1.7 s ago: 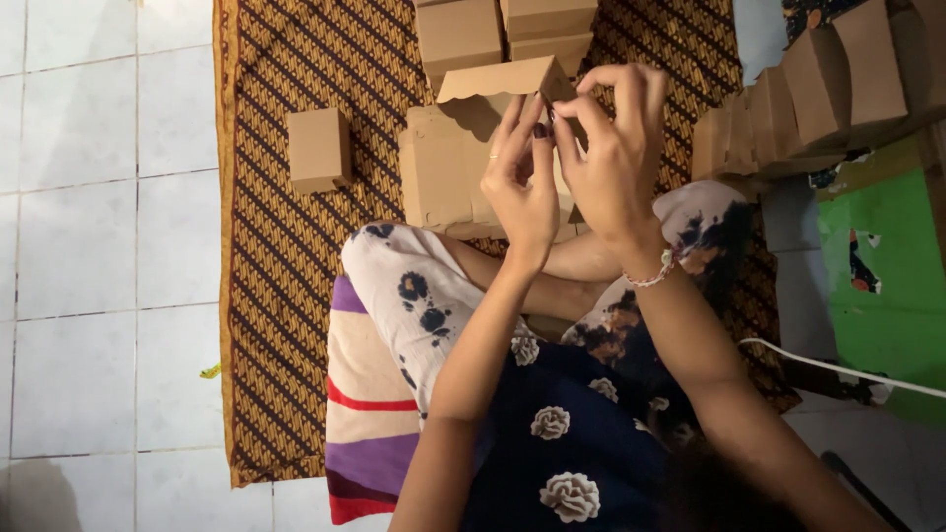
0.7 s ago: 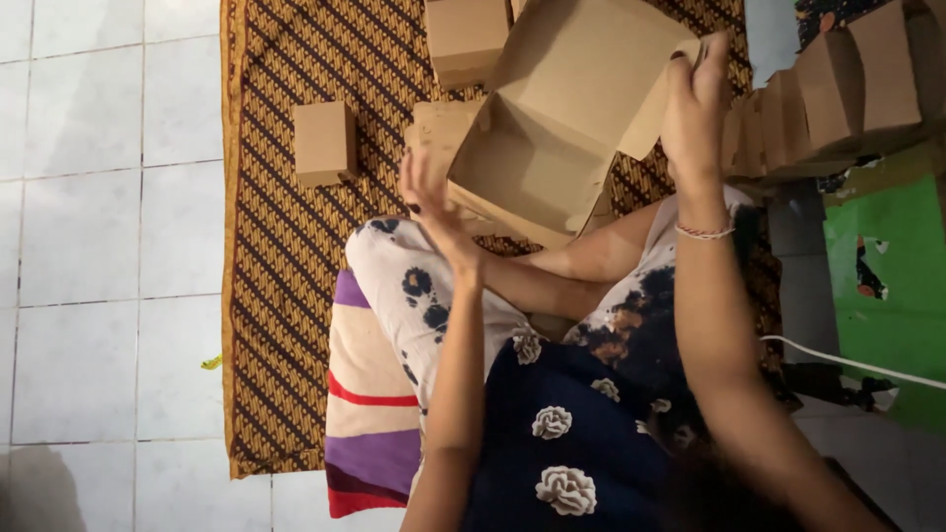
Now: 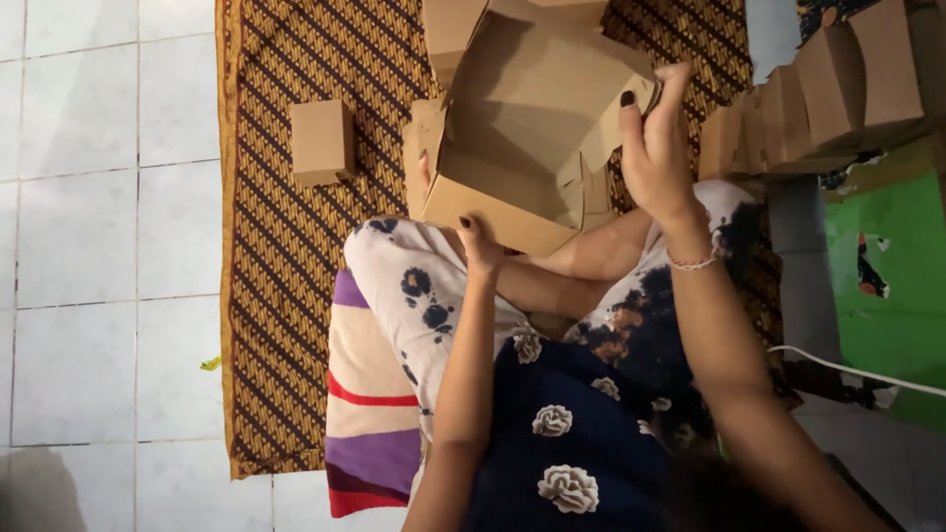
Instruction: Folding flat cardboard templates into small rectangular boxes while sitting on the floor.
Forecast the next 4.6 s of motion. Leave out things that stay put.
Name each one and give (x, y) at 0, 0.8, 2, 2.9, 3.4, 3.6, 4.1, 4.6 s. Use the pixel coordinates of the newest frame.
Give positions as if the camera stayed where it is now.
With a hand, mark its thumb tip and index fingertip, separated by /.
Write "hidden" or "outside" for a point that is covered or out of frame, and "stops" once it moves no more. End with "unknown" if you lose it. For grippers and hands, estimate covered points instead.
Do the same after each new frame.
brown cardboard box: (532, 130) (544, 131) (537, 151) (505, 156) (512, 155) (521, 145) (521, 151) (535, 167)
left hand: (463, 221)/(469, 194) (491, 219)/(469, 194) (475, 171)/(457, 153) (458, 161)/(443, 145) (481, 175)/(442, 161) (416, 175)/(435, 125) (465, 188)/(451, 119) (494, 196)/(469, 142)
right hand: (634, 106)/(645, 75) (643, 106)/(654, 85) (627, 149)/(640, 150) (596, 167)/(584, 128) (546, 214)/(560, 148) (559, 202)/(567, 155) (562, 200)/(564, 177) (593, 186)/(600, 174)

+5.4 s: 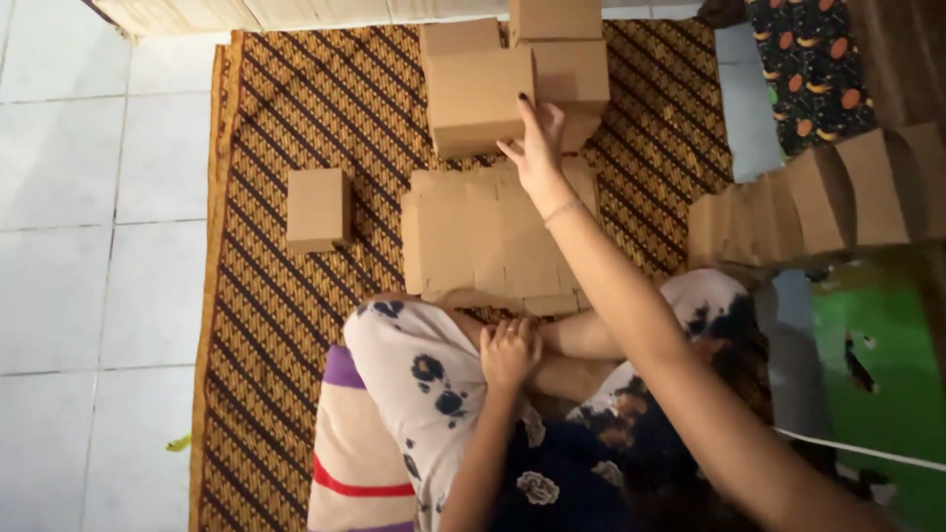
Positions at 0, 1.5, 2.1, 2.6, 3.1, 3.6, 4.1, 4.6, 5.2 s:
brown cardboard box: (482, 100) (466, 43) (470, 39) (469, 41) (462, 53) stops
left hand: (536, 332)/(530, 323) (545, 321)/(539, 323) (547, 320)/(541, 323) (547, 320)/(540, 321) (547, 317)/(540, 319) (546, 317)/(539, 318) (546, 320)/(540, 318) (545, 326)/(541, 324) (534, 351)/(529, 348)
right hand: (517, 91)/(540, 101) (479, 30)/(511, 7) (420, 84)/(430, 9) (439, 58)/(423, 8) outside (526, 10)/outside (524, 33)/outside (586, 245)/(610, 224) (572, 272)/(601, 249)

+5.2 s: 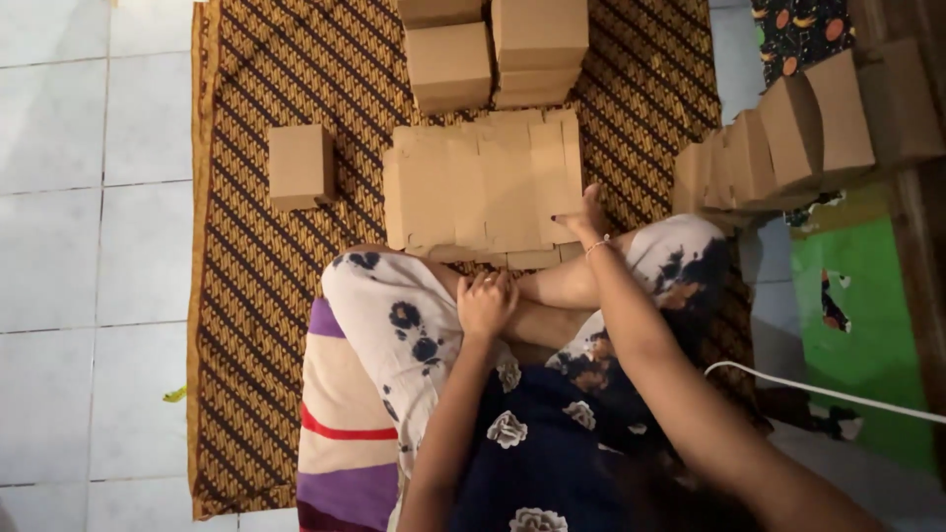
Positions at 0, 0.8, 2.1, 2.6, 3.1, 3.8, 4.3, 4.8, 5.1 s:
flat cardboard box template: (488, 185) (489, 174) (491, 174) (456, 162) (427, 135) (446, 144) (472, 133) (511, 147) (528, 135)
left hand: (511, 280)/(506, 278) (508, 270)/(506, 272) (511, 268)/(508, 270) (507, 266)/(505, 269) (348, 169)/(350, 155) (413, 166)/(407, 81) (399, 155)/(403, 82) (425, 132)/(405, 94) (447, 107)/(466, 173)
right hand: (555, 216)/(584, 192) (568, 192)/(581, 165) (555, 191)/(560, 182) (507, 193)/(505, 186) (448, 164)/(447, 151) (476, 259)/(475, 202) (572, 104)/(577, 52) (588, 95)/(585, 85) (589, 97)/(578, 88)

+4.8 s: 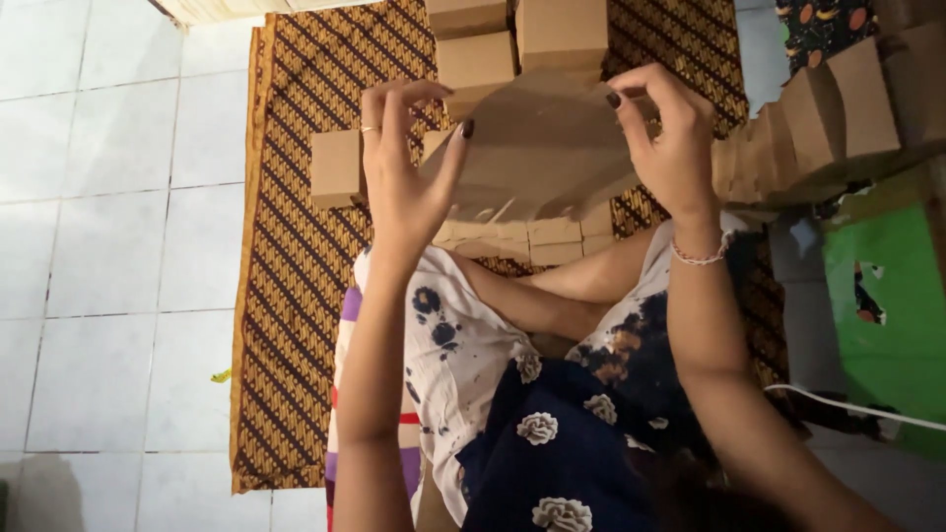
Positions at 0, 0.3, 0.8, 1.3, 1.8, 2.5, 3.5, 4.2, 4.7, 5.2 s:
flat cardboard box template: (540, 148) (557, 136) (566, 141) (555, 121) (532, 124) (523, 133) (518, 133) (513, 137) (511, 134) (517, 158)
left hand: (461, 128)/(445, 91) (483, 104)/(496, 169) (498, 136)/(495, 123) (532, 151)/(528, 116) (556, 153)/(549, 123) (565, 155)/(555, 128) (565, 161)/(553, 133) (554, 157)/(548, 130) (564, 164)/(555, 128) (528, 166)/(553, 128)
right hand: (616, 98)/(613, 88) (616, 99)/(606, 90) (624, 103)/(615, 89) (622, 116)/(624, 97) (604, 127)/(605, 110) (601, 127)/(601, 112) (596, 130)/(598, 116) (593, 129)/(587, 126) (577, 143)/(568, 137) (608, 120)/(620, 124)

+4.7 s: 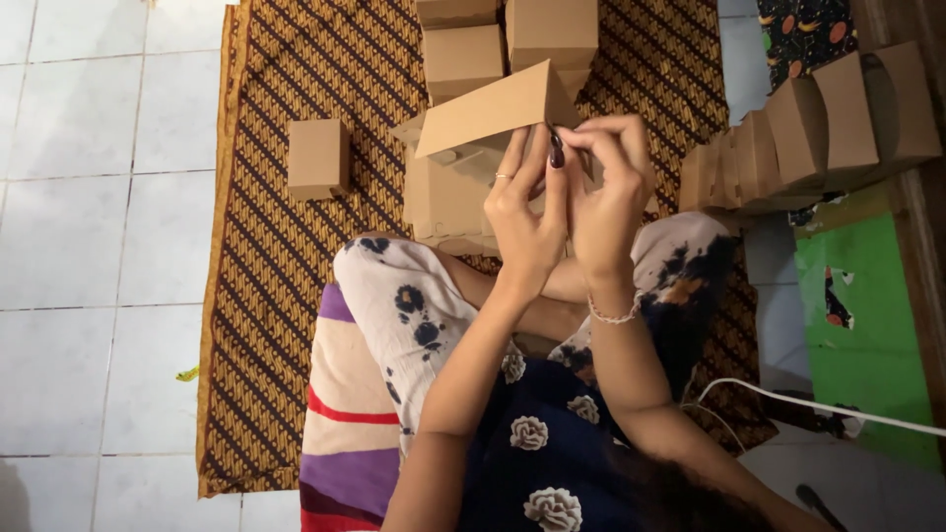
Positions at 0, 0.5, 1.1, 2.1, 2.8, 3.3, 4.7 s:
flat cardboard box template: (500, 130) (505, 154) (564, 141) (496, 150) (500, 183) (484, 194) (468, 176)
left hand: (552, 162)/(544, 125) (517, 163)/(541, 126) (497, 175)/(503, 143) (560, 195)/(535, 164) (555, 184)/(558, 169) (542, 174)/(557, 167) (522, 156)/(539, 150)
right hand: (566, 140)/(558, 134) (596, 119)/(608, 123) (667, 125)/(682, 119) (558, 169)/(555, 176) (560, 125)/(566, 135) (565, 133)/(572, 135) (563, 137)/(566, 139)

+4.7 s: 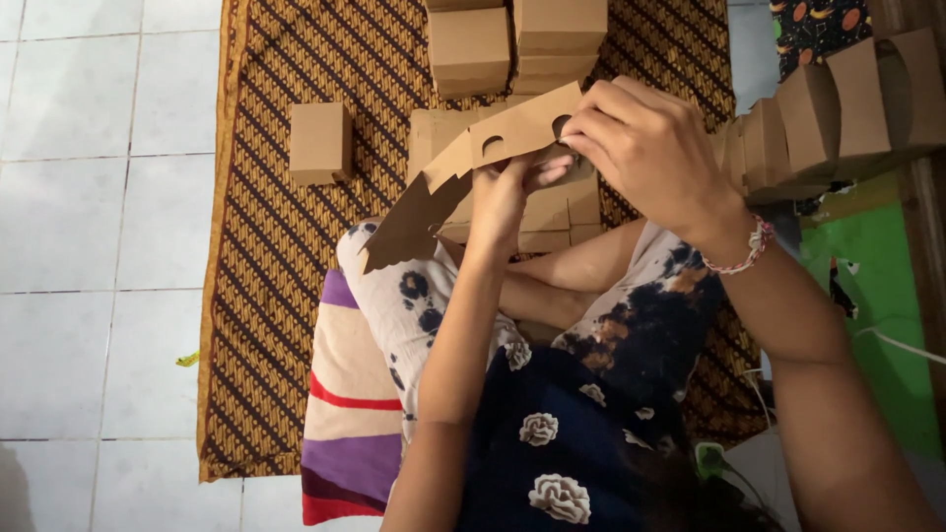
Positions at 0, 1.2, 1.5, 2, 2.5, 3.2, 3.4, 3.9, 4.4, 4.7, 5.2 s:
flat cardboard box template: (473, 166) (482, 159) (481, 159) (481, 158) (481, 158) (518, 164) (524, 165) (548, 152) (542, 155) (539, 151) (546, 132)
left hand: (529, 146)/(546, 139) (533, 151)/(539, 134) (536, 155)/(541, 131) (531, 158)/(534, 143) (537, 146)/(548, 135) (578, 168)/(599, 170) (582, 170)/(593, 152) (466, 147)/(546, 133) (512, 150)/(522, 137) (521, 151)/(527, 133) (538, 166)/(536, 148)
right hand: (572, 126)/(575, 128) (574, 118)/(564, 115) (574, 108)/(574, 112) (585, 106)/(580, 119) (586, 128)/(586, 125) (572, 137)/(550, 142) (577, 128)/(563, 130) (612, 90)/(599, 95) (623, 93)/(606, 92) (621, 97)/(610, 93) (598, 106)/(588, 98)

